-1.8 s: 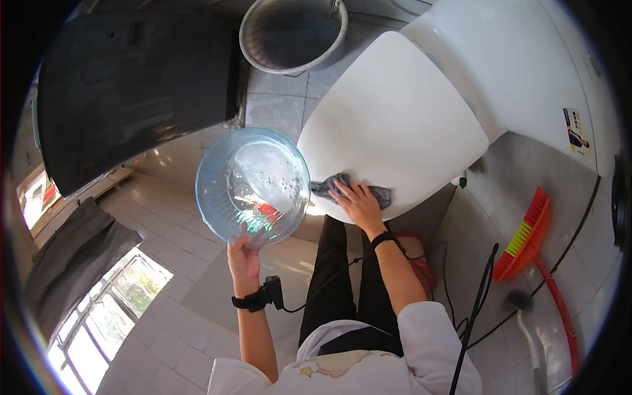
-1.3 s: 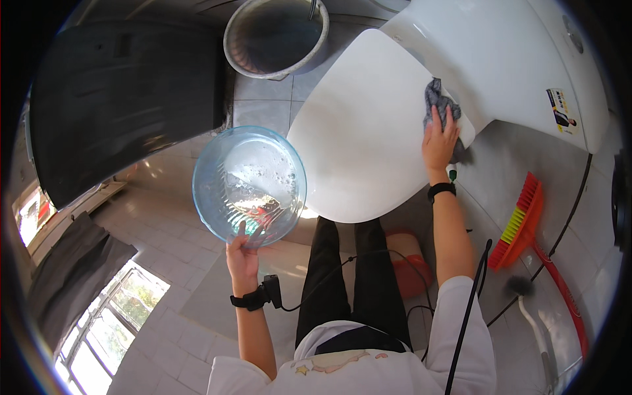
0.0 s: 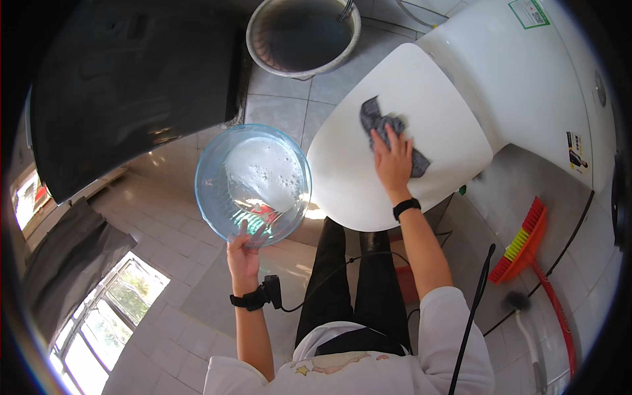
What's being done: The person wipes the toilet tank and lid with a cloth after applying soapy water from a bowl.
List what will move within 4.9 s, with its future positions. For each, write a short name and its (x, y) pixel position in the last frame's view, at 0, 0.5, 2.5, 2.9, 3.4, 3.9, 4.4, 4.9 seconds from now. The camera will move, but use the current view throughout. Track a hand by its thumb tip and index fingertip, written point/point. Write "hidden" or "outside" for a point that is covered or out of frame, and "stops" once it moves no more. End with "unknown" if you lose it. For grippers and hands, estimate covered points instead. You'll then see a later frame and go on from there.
blue translucent plastic basin: (253, 185) (262, 180) (310, 144) (236, 185) (234, 194) (244, 189) (235, 198) (242, 195)
gray cleaning cloth: (388, 131) (372, 195) (404, 103) (410, 102) (338, 181) (456, 127) (337, 131) (364, 199)
left hand: (246, 238)/(238, 221) (250, 233)/(245, 218) (286, 199)/(280, 185) (230, 241)/(218, 224) (232, 248)/(221, 233) (236, 243)/(228, 228) (234, 251)/(224, 236) (241, 248)/(232, 233)
right hand: (377, 148)/(374, 131) (369, 207)/(360, 198) (393, 121)/(388, 104) (393, 115)/(391, 98) (337, 193)/(326, 181) (439, 136)/(444, 122) (328, 150)/(315, 142) (369, 217)/(354, 214)

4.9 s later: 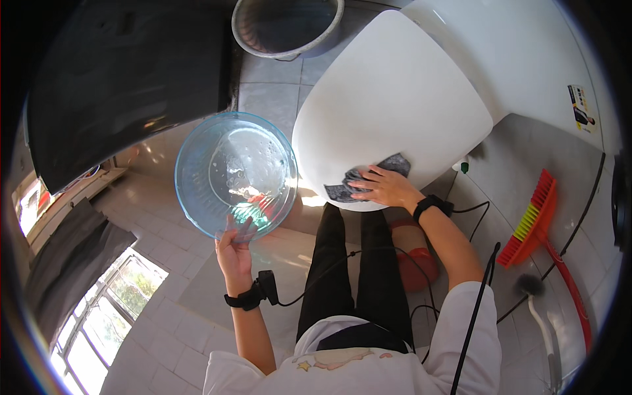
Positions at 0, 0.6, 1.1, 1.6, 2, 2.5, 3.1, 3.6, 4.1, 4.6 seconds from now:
blue translucent plastic basin: (236, 176) (240, 171) (238, 163) (244, 150) (233, 153) (236, 159) (253, 154) (249, 160) (248, 155) (316, 83)
gray cleaning cloth: (363, 179) (368, 99) (404, 98) (460, 103) (374, 77) (339, 178) (476, 106) (397, 166) (345, 131) (411, 92)
left hand: (234, 231)/(226, 216) (237, 224)/(231, 212) (236, 220)/(227, 207) (238, 207)/(229, 193) (229, 209)/(221, 197) (234, 217)/(225, 205) (246, 215)/(240, 207) (240, 218)/(232, 202) (237, 212)/(228, 197) (287, 144)/(280, 127)
right hand: (370, 197)/(354, 195) (372, 117)/(358, 110) (393, 112)/(393, 96) (442, 99)/(455, 89) (358, 88)/(354, 70) (327, 189)/(312, 178) (460, 110)/(467, 97) (386, 185)/(387, 171) (331, 143)/(324, 127) (376, 90)/(374, 73)

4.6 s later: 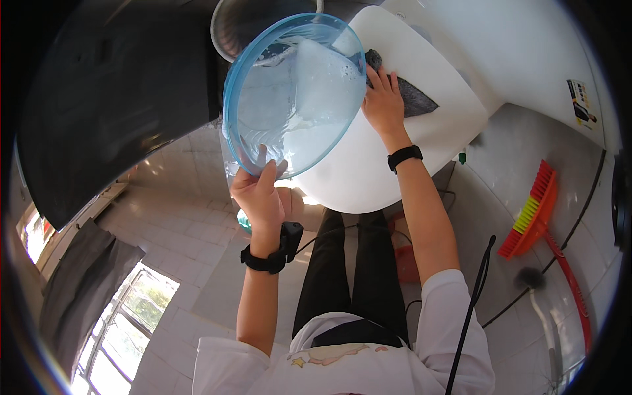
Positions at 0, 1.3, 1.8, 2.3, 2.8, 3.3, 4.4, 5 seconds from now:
blue translucent plastic basin: (293, 97) (210, 132) (213, 147) (213, 155) (204, 163) (210, 151) hidden (205, 203)
gray cleaning cloth: (397, 89) (339, 112) (456, 97) (358, 171) (379, 83) (407, 140) (403, 37) (363, 54)
left hand: (271, 163)/(263, 146) (212, 199)/(197, 185) (213, 211)/(200, 200) (213, 216)/(203, 206) (209, 221)/(194, 210) (212, 212)/(200, 201) unknown
right hand: (360, 90)/(356, 74) (331, 126)/(319, 110) (441, 110)/(445, 95) (351, 189)/(344, 176) (363, 95)/(357, 79) (397, 160)/(394, 147) (353, 31)/(360, 26) (323, 72)/(333, 68)

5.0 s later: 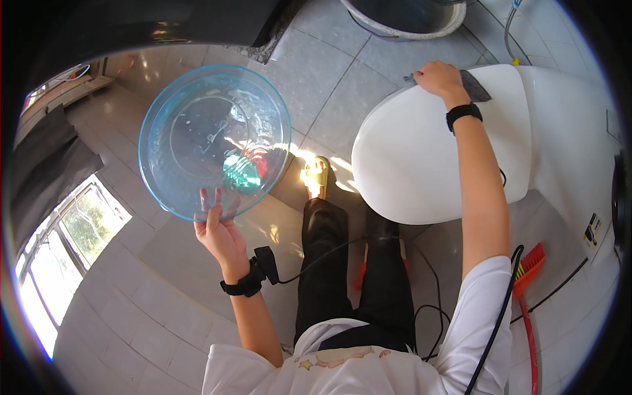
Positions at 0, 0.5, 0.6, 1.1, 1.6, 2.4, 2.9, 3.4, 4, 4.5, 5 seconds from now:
blue translucent plastic basin: (215, 142) (204, 129) (199, 127) (234, 103) (330, 93) (418, 48) (384, 32) (399, 31) (493, 103) (484, 104) (484, 98)
gray cleaning cloth: (466, 86) (413, 137) (407, 144) (400, 181) (486, 220) (583, 118) (564, 41) (564, 99) (571, 90) (573, 114) (570, 120)
left hand: (216, 206)/(203, 195) (204, 195)/(193, 184) (200, 193)/(189, 182) (214, 175)/(204, 157) (277, 175)/(268, 149) (374, 152)/(348, 94) (351, 127)/(324, 81) (366, 122)/(345, 75) (454, 156)/(444, 150) (439, 143)/(427, 148) (436, 151)/(405, 117)
right hand: (421, 73)/(427, 75) (379, 141)/(384, 143) (378, 152)/(383, 149) (385, 196)/(386, 187) (471, 225)/(474, 214) (577, 113)/(570, 116) (556, 39)/(547, 51) (566, 93)/(554, 107) (566, 93)/(559, 91) (536, 103)/(542, 78) (543, 106)/(547, 84)

